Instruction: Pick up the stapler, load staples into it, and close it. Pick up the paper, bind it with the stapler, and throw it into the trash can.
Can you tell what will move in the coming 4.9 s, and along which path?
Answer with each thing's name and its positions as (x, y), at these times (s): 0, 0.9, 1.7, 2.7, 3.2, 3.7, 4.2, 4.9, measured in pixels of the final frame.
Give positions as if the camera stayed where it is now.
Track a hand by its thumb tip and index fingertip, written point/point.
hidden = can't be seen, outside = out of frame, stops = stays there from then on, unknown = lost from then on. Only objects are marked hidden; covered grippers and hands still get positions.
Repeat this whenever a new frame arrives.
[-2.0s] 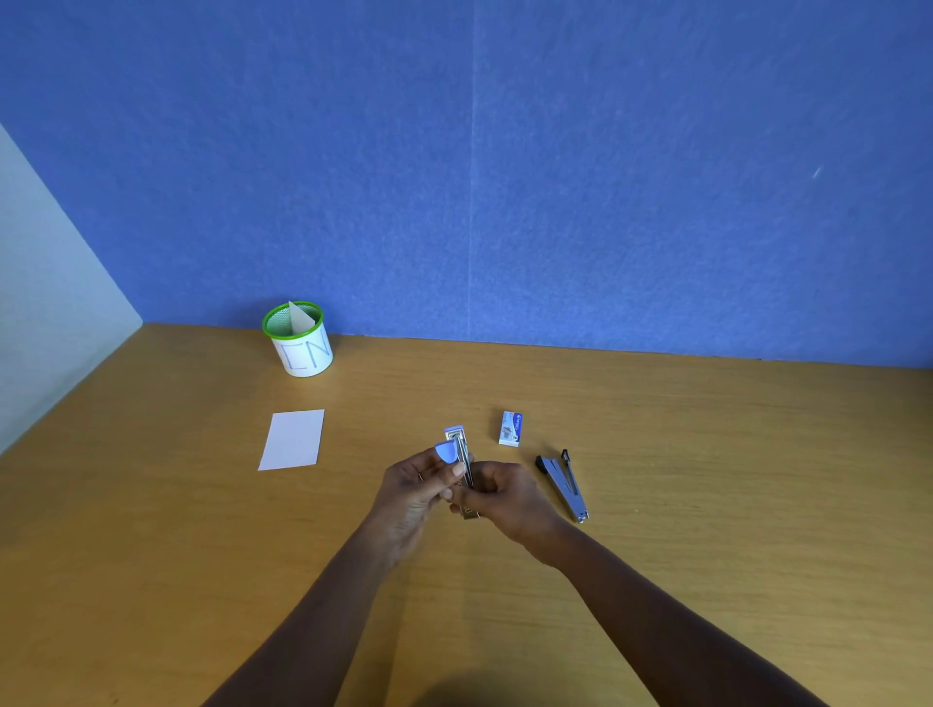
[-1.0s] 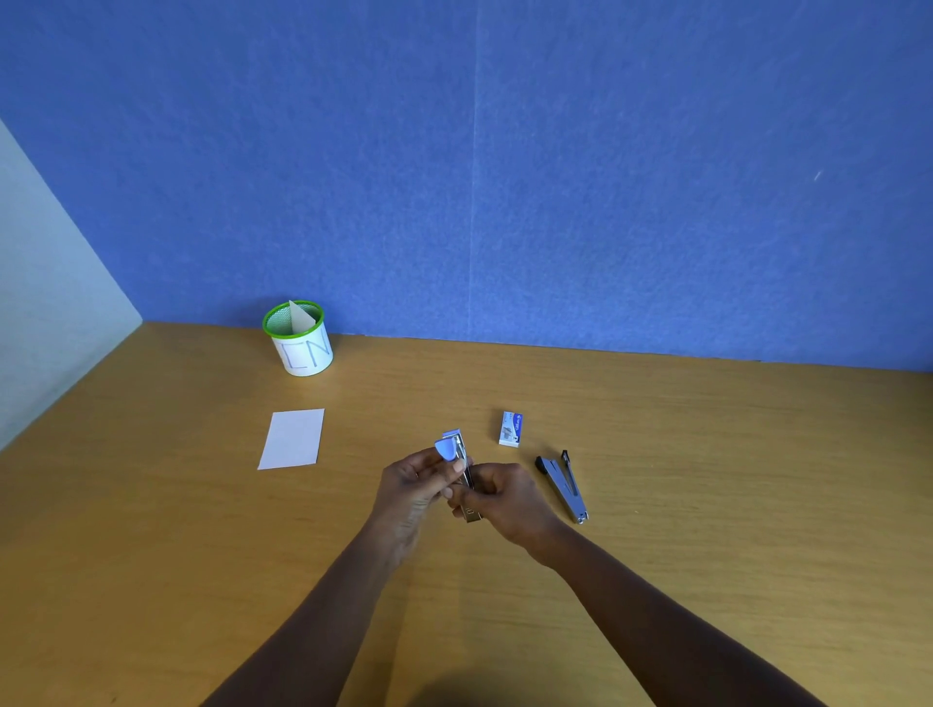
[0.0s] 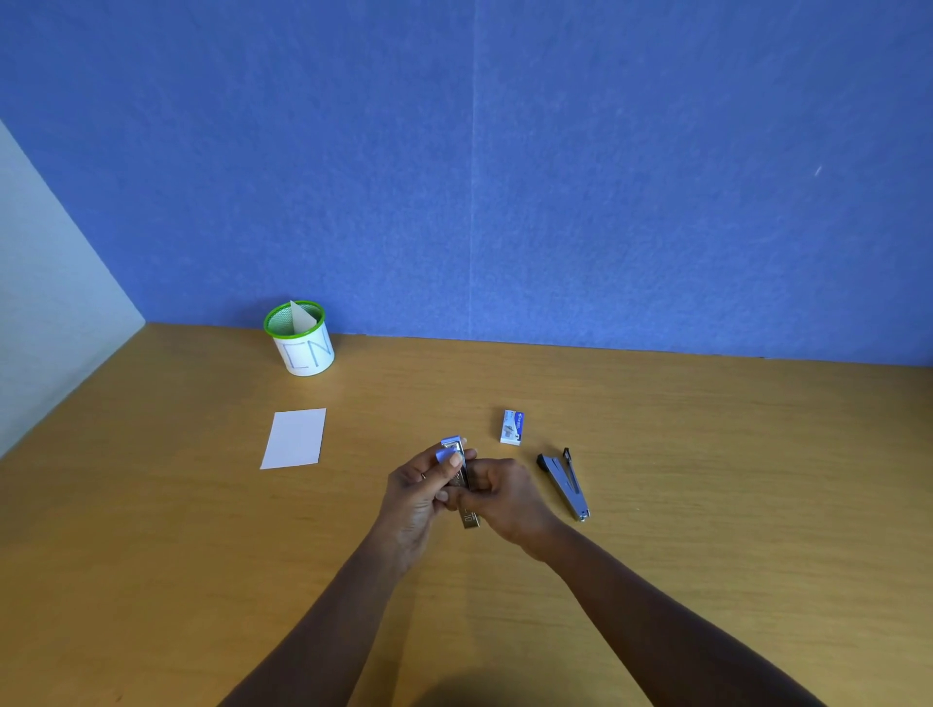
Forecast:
silver stapler with blue tip: (462, 477) (464, 473) (465, 475) (453, 492) (470, 500) (484, 498) (493, 497) (501, 498)
small white paper sheet: (294, 439) (294, 439) (294, 439) (296, 433) (329, 429) (417, 421) (445, 420) (476, 448)
left hand: (460, 457)/(470, 448) (456, 452)/(463, 440) (293, 454)/(275, 463) (299, 459)/(261, 453) (333, 454)/(310, 440) (401, 432)/(394, 438) (430, 436)/(425, 431) (453, 460)/(455, 444)
right hand: (437, 491)/(445, 495) (441, 477)/(441, 470) (448, 446)/(446, 458) (445, 452)/(437, 480) (467, 447)/(443, 486) (491, 440)/(448, 474) (487, 439)/(459, 470) (477, 444)/(464, 455)

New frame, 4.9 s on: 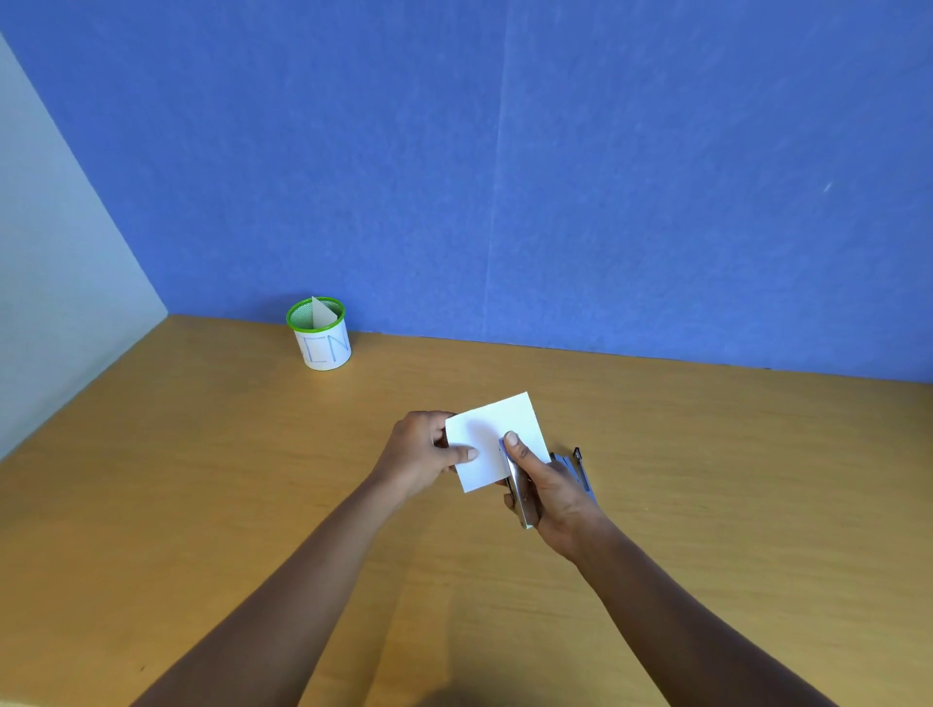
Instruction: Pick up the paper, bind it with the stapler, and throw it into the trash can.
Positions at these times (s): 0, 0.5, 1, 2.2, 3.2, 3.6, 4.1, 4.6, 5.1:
silver stapler with blue tip: (519, 487) (516, 484) (521, 479) (514, 478) (511, 472) (515, 494) (515, 481) (503, 475) (510, 480)
small white paper sheet: (496, 439) (500, 439) (505, 435) (499, 425) (473, 438) (445, 452) (438, 463) (439, 463) (424, 458)
left hand: (472, 451)/(474, 436) (479, 449)/(483, 428) (484, 449)/(488, 423) (518, 433)/(509, 427) (461, 444)/(464, 437) (424, 460)/(425, 446) (418, 470)/(418, 462) (422, 470)/(421, 460) (423, 460)/(410, 453)
right hand: (498, 435)/(483, 446) (496, 434)/(485, 443) (497, 430)/(491, 434) (492, 424)/(488, 433) (511, 420)/(489, 446) (506, 484)/(502, 489) (522, 488)/(530, 471) (512, 467)/(521, 458) (454, 457)/(451, 459)

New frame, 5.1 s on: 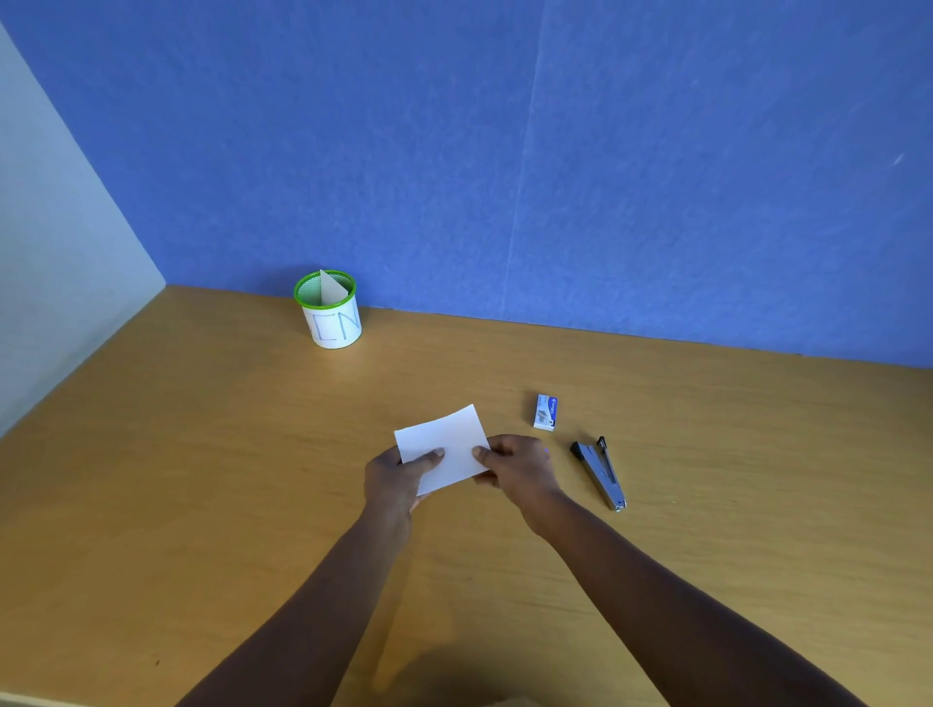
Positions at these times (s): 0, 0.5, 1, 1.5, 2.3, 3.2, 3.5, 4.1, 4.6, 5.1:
small white paper sheet: (445, 449) (432, 439) (391, 363) (331, 281) (332, 268) (333, 295) stops
left hand: (444, 451)/(429, 442) (387, 439)/(381, 439) (284, 384)/(288, 381) (264, 382)/(249, 368) (263, 375)/(252, 369) (265, 380)/(252, 367) (261, 371)/(251, 366) (264, 380)/(250, 366) (267, 389)/(262, 387) (329, 428)/(306, 399)
right hand: (477, 448)/(473, 450) (465, 438)/(460, 439) (415, 349)/(406, 344) (357, 262)/(336, 253) (353, 247)/(337, 243) (339, 277)/(333, 257) (325, 291)/(332, 270) (320, 313)/(338, 284) (334, 351)/(344, 309) (440, 411)/(458, 380)

